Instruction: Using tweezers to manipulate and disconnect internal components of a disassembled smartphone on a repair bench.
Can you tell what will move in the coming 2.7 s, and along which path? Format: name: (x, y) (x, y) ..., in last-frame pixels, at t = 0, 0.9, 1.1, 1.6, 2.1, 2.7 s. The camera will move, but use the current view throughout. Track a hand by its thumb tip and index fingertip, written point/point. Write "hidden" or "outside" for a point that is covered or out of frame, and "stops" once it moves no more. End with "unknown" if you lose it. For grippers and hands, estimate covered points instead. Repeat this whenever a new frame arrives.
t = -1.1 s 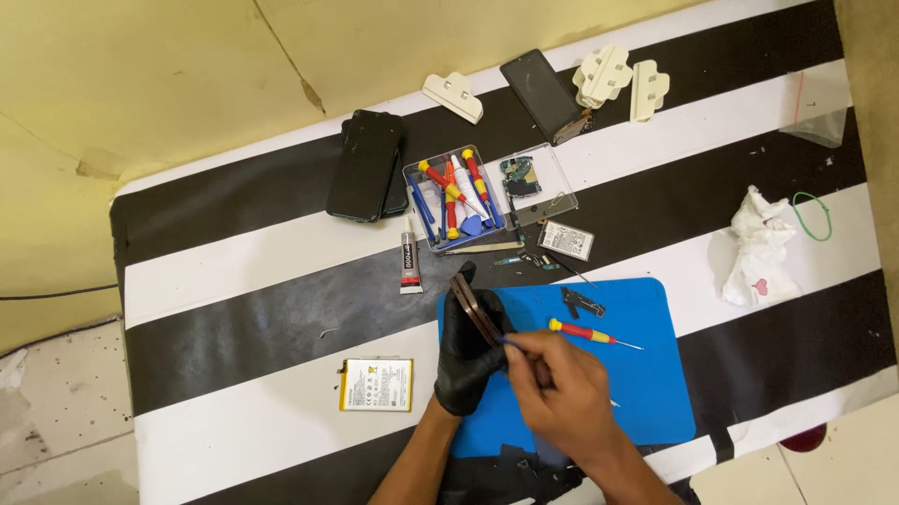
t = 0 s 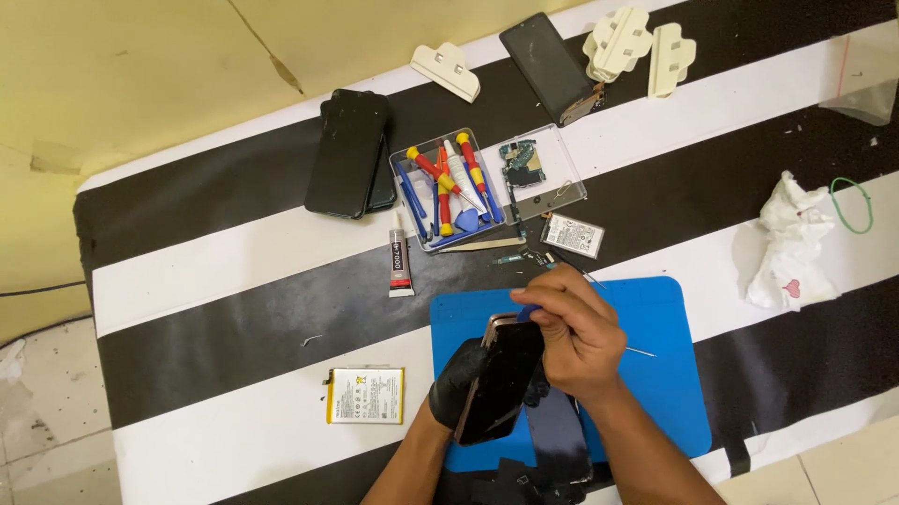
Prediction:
left hand: (454, 325)/(456, 298) (488, 336)/(501, 325) (491, 347)/(507, 339) (491, 345)/(511, 345) (487, 350)/(505, 332) (491, 344)/(510, 345)
right hand: (538, 301)/(508, 294) (538, 288)/(515, 298) (541, 287)/(517, 300) (553, 289)/(526, 297) (556, 293)/(527, 297) (562, 297)/(528, 296)

